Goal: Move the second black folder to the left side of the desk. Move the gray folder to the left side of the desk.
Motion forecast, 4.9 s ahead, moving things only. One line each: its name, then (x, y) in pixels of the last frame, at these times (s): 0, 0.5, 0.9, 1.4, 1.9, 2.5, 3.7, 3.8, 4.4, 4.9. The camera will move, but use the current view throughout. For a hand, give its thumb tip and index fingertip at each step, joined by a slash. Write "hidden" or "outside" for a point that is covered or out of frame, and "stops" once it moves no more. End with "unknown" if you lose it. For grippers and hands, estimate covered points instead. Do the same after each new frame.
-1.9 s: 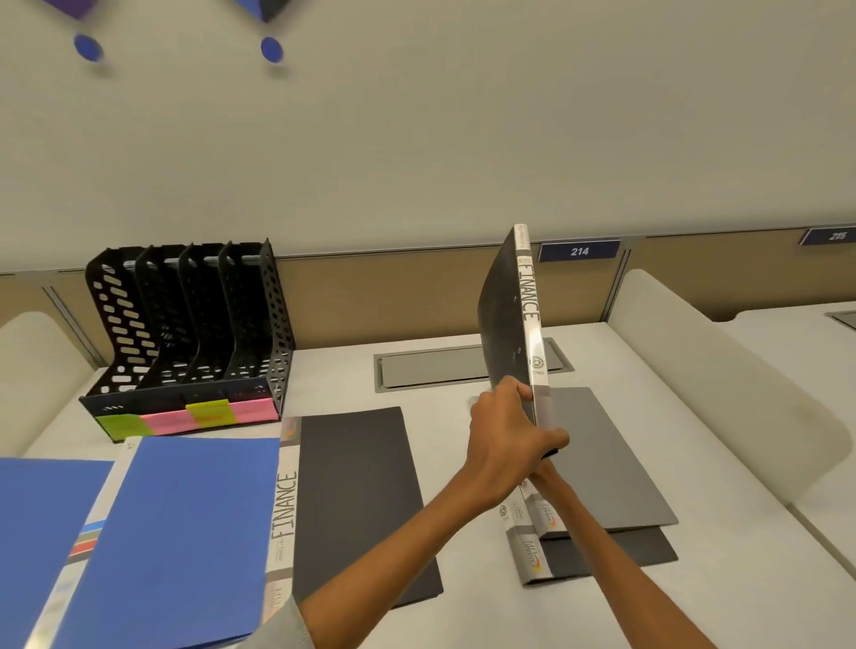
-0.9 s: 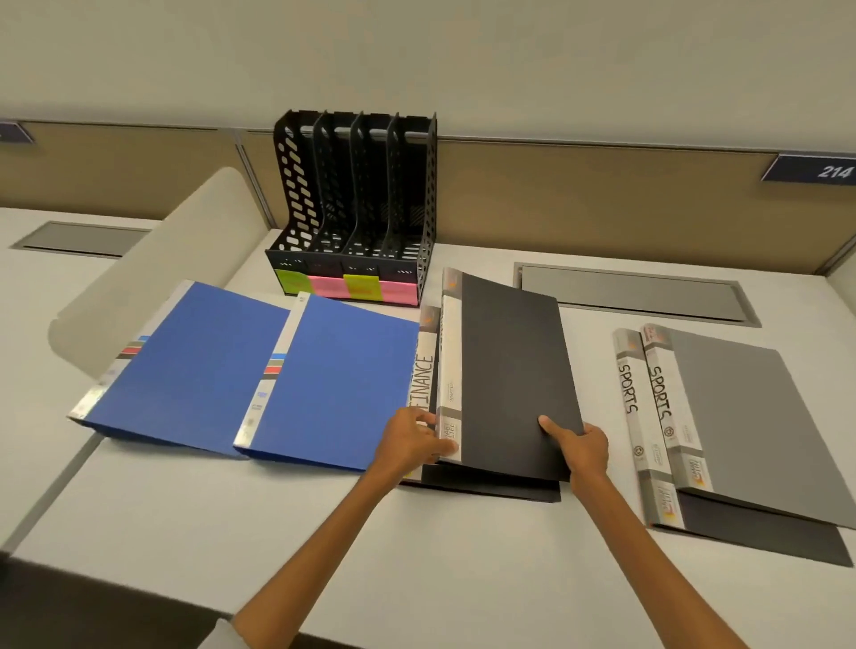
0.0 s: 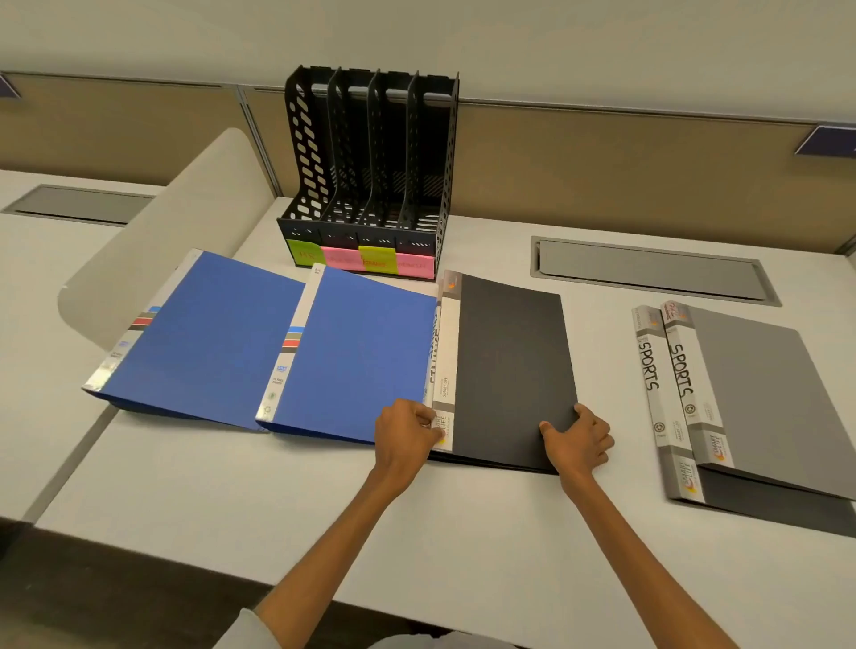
gray SPORTS folder: (760, 397) (760, 397) (760, 397) (760, 397) (768, 396) (822, 414) (760, 293) (721, 305) (615, 371) (605, 382)
left hand: (441, 431)/(431, 419) (450, 424)/(429, 394) (494, 412)/(465, 374) (643, 421)/(613, 388) (757, 464)/(701, 413) (758, 433)/(762, 426) (764, 363)/(744, 324) (716, 371)/(694, 333) (583, 429)/(554, 401) (550, 438)/(531, 411)
right hand: (542, 425)/(577, 410) (545, 424)/(566, 406) (578, 414)/(591, 399) (736, 424)/(755, 417) (799, 462)/outside outside (777, 398)/(766, 383) (752, 402)/(748, 385) (661, 434)/(689, 413) (662, 436)/(697, 415)

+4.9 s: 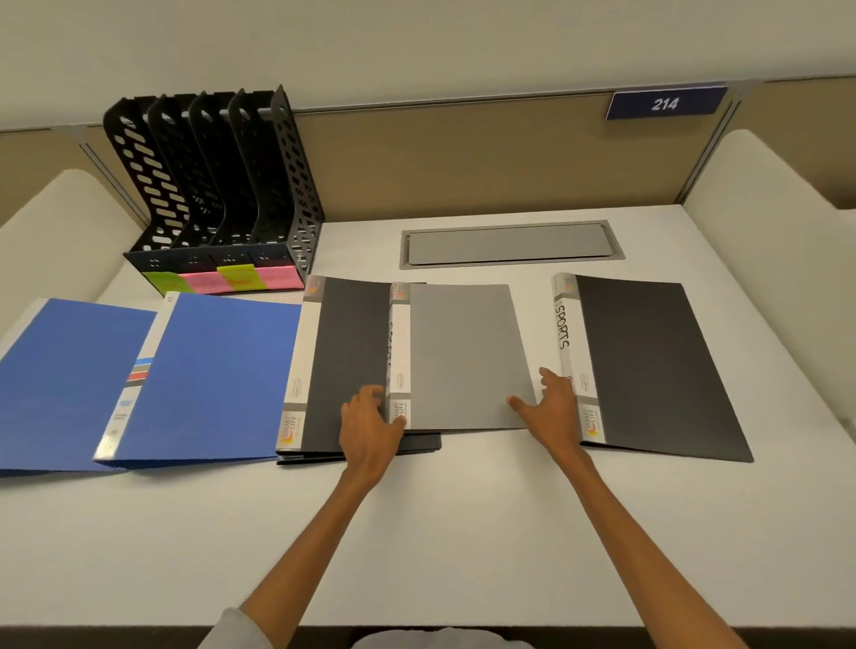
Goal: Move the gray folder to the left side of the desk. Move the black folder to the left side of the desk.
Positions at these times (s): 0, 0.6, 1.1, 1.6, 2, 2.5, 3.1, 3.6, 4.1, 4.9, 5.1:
gray SPORTS folder: (461, 356) (393, 353) stops
black SPORTS folder: (649, 364) (649, 364) (644, 364) (631, 365) (599, 311) (545, 264) (480, 318) (464, 347) (467, 346) (494, 323) (494, 323)
left hand: (403, 419)/(383, 396) (523, 403)/(513, 378) (602, 419)/(565, 400) (576, 401)/(557, 377) (578, 350)/(566, 319) (552, 321)/(520, 274) (431, 366)/(414, 342) (402, 413)/(392, 391) (405, 413)/(391, 398) (340, 398)/(339, 398) (278, 420)/(278, 426)
right hand: (509, 397)/(543, 371) (625, 391)/(659, 379) (680, 428)/(736, 433) (652, 424)/(694, 434) (633, 366)/(637, 385) (561, 333)/(564, 363) (522, 354)/(550, 350) (501, 392)/(532, 382) (483, 395)/(500, 379) (416, 394)/(442, 373) (362, 413)/(389, 391)

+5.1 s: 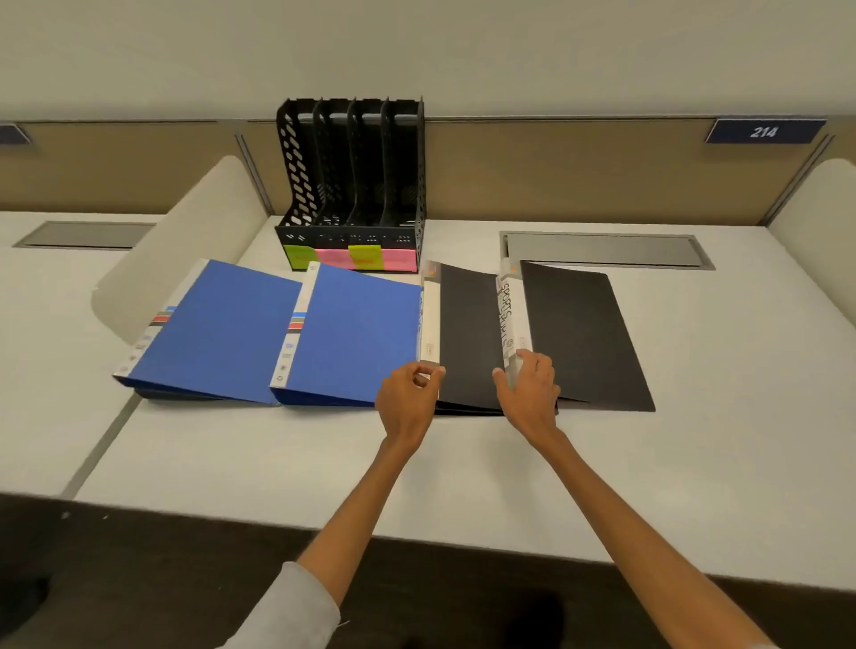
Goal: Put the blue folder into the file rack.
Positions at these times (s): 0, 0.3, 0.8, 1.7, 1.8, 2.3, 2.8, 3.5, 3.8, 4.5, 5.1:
blue HR folder: (350, 335) (350, 335) (350, 335) (350, 335) (350, 335) (350, 335) (350, 335) (351, 337) (343, 331) (274, 196) (226, 114)
left hand: (439, 364)/(433, 372) (353, 400)/(327, 386) (273, 427)/(251, 413) (177, 362)/(134, 356) (172, 356)/(126, 352) (169, 354)/(143, 367) (178, 353)/(138, 350) (281, 354)/(280, 347) (297, 353)/(292, 347) (246, 259)/(251, 242) (241, 204)/(204, 161)
right hand: (499, 371)/(519, 356) (416, 383)/(434, 362) (325, 397)/(340, 377) (244, 345)/(251, 329) (237, 338)/(246, 323) (225, 329)/(246, 316) (226, 330)/(243, 318) (290, 337)/(320, 296) (287, 320)/(317, 282) (214, 184)/(244, 128) (174, 81)/outside

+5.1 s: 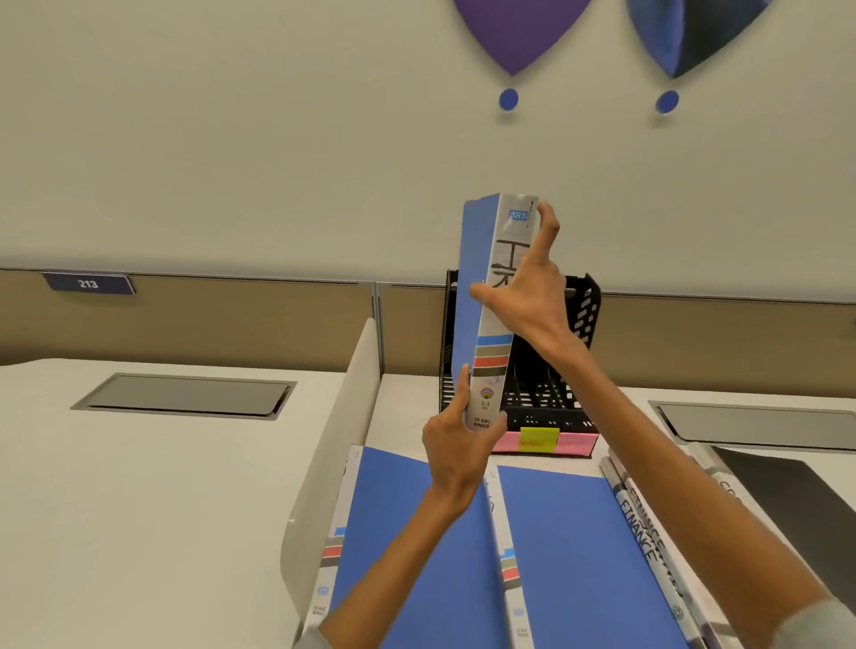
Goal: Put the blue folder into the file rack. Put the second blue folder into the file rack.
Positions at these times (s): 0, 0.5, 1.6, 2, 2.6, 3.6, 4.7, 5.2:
blue HR folder: (492, 310) (475, 309) (461, 313) (462, 316) (461, 322) (444, 344) stops
left hand: (506, 412)/(462, 361) (482, 383)/(453, 347) (460, 390)/(435, 401) (459, 392)/(435, 401) (463, 393)/(433, 393) (463, 390)/(436, 402) (464, 429)/(439, 420) (477, 482)/(458, 481)
right hand: (474, 285)/(534, 207) (459, 297)/(502, 222) (442, 306)/(473, 250) (443, 310)/(475, 258) (440, 310)/(476, 269) (413, 292)/(407, 310) (483, 346)/(476, 351) (527, 454)/(522, 464)

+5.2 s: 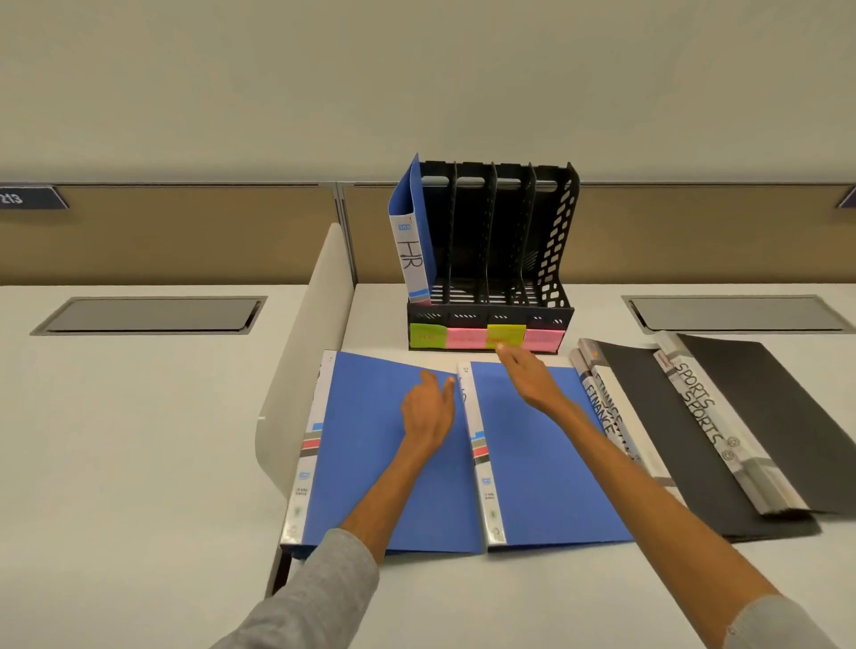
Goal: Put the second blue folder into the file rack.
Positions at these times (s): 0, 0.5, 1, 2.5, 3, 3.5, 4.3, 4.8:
blue HR folder: (542, 455) (542, 455) (519, 456) (512, 370) (509, 337) (495, 316) (472, 257) (445, 252)
left hand: (449, 378)/(432, 378) (503, 428)/(472, 441) (496, 425)/(484, 429) (595, 373)/(564, 365) (605, 343)/(553, 329) (574, 328)/(524, 305) (501, 351)/(462, 313) (460, 330)/(429, 301)
right hand: (497, 349)/(493, 360) (536, 418)/(538, 417) (556, 425)/(550, 436) (589, 347)/(574, 353) (587, 238)/(578, 220) (524, 172)/(521, 162) (468, 82)/(455, 83) (426, 127)/(424, 131)

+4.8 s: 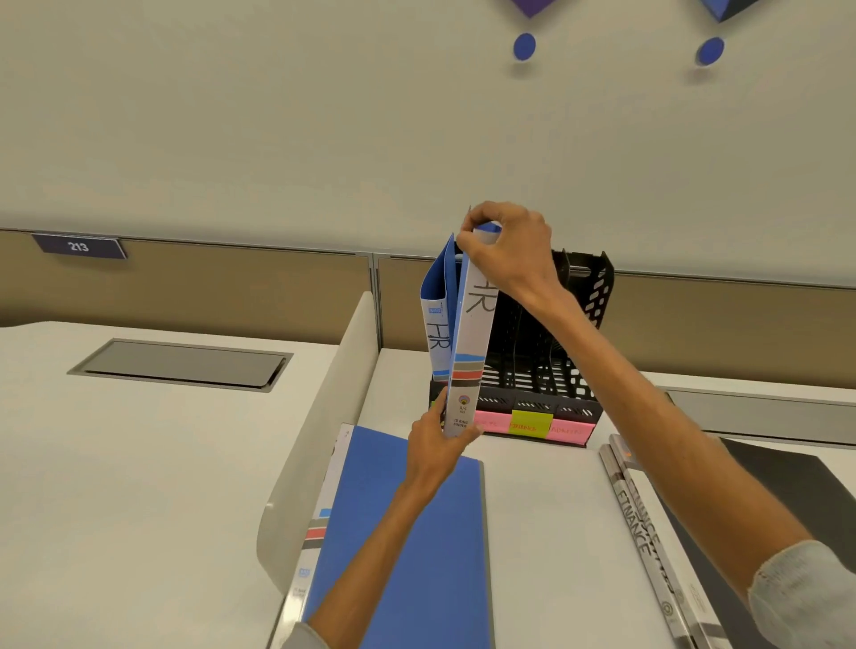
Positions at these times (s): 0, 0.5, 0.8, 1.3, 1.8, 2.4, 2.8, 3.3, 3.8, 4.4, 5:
blue HR folder: (472, 328) (471, 299) (468, 289) (469, 287) (468, 285) (468, 288) (469, 289) (462, 287) stops
left hand: (483, 422)/(453, 386) (479, 384)/(436, 356) (476, 373)/(434, 358) (466, 376)/(430, 363) (464, 375)/(433, 373) (475, 376)/(431, 369) (477, 376)/(429, 370) (471, 370)/(429, 369) (470, 377)/(432, 372) (471, 376)/(434, 373) (476, 372)/(433, 369)
right hand: (465, 230)/(462, 233) (461, 231)/(461, 230) (459, 226)/(459, 224) (464, 223)/(461, 220) (457, 213)/(452, 216) (460, 213)/(452, 217) (464, 215)/(456, 220) (450, 212)/(441, 222) (462, 206)/(452, 221) (429, 207)/(430, 221) (432, 204)/(437, 225)

